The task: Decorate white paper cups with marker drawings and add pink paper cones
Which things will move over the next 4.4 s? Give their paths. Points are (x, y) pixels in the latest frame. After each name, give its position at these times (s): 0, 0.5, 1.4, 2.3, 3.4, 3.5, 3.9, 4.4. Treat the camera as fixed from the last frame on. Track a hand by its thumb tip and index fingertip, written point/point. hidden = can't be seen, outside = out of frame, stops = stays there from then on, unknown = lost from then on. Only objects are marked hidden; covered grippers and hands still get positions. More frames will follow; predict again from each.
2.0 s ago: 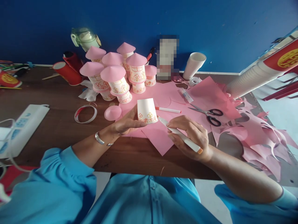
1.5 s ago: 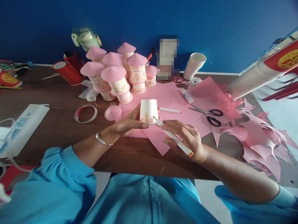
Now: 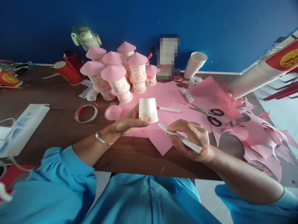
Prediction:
left hand: (150, 125)/(157, 103) (150, 125)/(157, 105) (149, 126)/(157, 104) (151, 128)/(153, 97) (152, 130)/(155, 98) stops

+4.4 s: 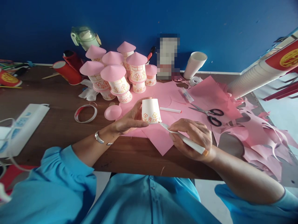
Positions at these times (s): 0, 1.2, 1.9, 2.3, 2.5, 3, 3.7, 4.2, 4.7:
white marker with orange end: (183, 138) (185, 136) (171, 128) (187, 140) (181, 142) (178, 141) (181, 140) stops
left hand: (150, 125)/(154, 100) (149, 126)/(155, 100) (152, 136)/(157, 101) (151, 130)/(154, 100) (152, 132)/(155, 101) (153, 132)/(156, 101) (153, 132)/(157, 102) (151, 132)/(156, 102) (150, 132)/(155, 101)
right hand: (171, 132)/(169, 133) (173, 132)/(170, 128) (162, 130)/(158, 125) (174, 136)/(167, 128) (168, 135)/(169, 139) (167, 135)/(167, 139) (169, 133)/(170, 138) (172, 133)/(172, 139) (172, 132)/(171, 137)

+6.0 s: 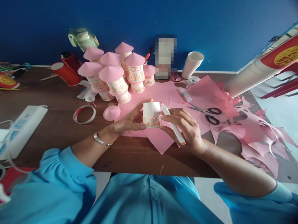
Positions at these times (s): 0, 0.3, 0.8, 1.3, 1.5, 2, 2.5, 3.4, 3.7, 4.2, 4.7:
white marker with orange end: (173, 124) (168, 128) (180, 141) (177, 140) (179, 140) (180, 139) (180, 139) (177, 139) stops
left hand: (147, 128)/(155, 101) (150, 135)/(156, 103) (150, 131)/(153, 97) stops
right hand: (162, 126)/(160, 118) (159, 130)/(156, 122) (169, 135)/(168, 137) (166, 134)/(166, 137) (168, 134)/(168, 137) (168, 134)/(168, 137) (169, 133)/(169, 137) (164, 135)/(163, 133) stops

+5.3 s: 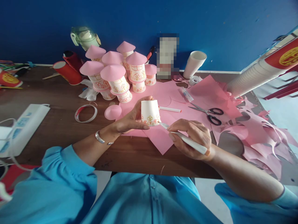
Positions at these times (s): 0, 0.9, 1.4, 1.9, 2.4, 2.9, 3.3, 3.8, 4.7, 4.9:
white marker with orange end: (183, 138) (185, 137) (183, 136) (183, 138) (182, 138) (179, 137) stops
right hand: (171, 132)/(168, 133) (171, 132)/(171, 132) (171, 130)/(169, 128) (169, 131)/(169, 131) (169, 131)/(169, 132) (166, 131)/(167, 132) stops

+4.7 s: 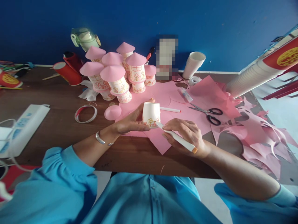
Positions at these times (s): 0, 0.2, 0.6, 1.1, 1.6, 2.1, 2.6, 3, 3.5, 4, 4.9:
white paper cup with flower drawings: (151, 115) (151, 115) (149, 111) (146, 111) (147, 112) (148, 114) (148, 114) (147, 112) (147, 113) stops
white marker with orange end: (176, 137) (178, 136) (181, 136) (177, 135) (178, 135) (175, 137) (177, 135) (182, 133) (173, 133) (179, 134) (175, 137)
left hand: (151, 131)/(158, 100) (151, 131)/(157, 99) (148, 125)/(154, 98) (147, 125)/(152, 98) (148, 126)/(154, 101) (149, 128)/(155, 100) (149, 128)/(156, 101) (147, 126)/(154, 100) (148, 128)/(153, 98) (150, 127)/(153, 98) (150, 129)/(155, 99)
right hand: (164, 132)/(163, 132) (165, 131)/(164, 131) (169, 131)/(168, 130) (165, 133)/(164, 130) (166, 131)/(164, 129) (163, 133)/(162, 132) (164, 131)/(162, 129) (170, 131)/(166, 127) (164, 133)/(159, 126) (168, 132)/(164, 128) (164, 134)/(161, 131)

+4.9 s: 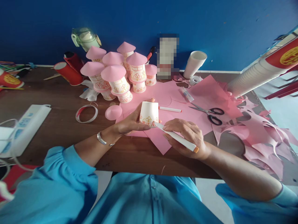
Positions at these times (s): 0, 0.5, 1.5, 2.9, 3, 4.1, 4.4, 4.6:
white paper cup with flower drawings: (149, 114) (150, 115) (149, 110) (150, 112) (150, 113) (149, 110) stops
white marker with orange end: (176, 137) (177, 136) (180, 139) (178, 137) (178, 137) (181, 133) (173, 136) (169, 138)
left hand: (151, 129)/(155, 99) (151, 130)/(156, 99) (147, 123)/(153, 95) (149, 127)/(158, 104) (149, 127)/(157, 104) (147, 124)/(156, 103) stops
right hand: (165, 134)/(162, 131) (165, 133)/(163, 131) (168, 135)/(165, 133) (167, 132)/(164, 130) (167, 132)/(164, 131) (171, 130)/(164, 125) (167, 135)/(159, 128) (166, 140)/(157, 134)

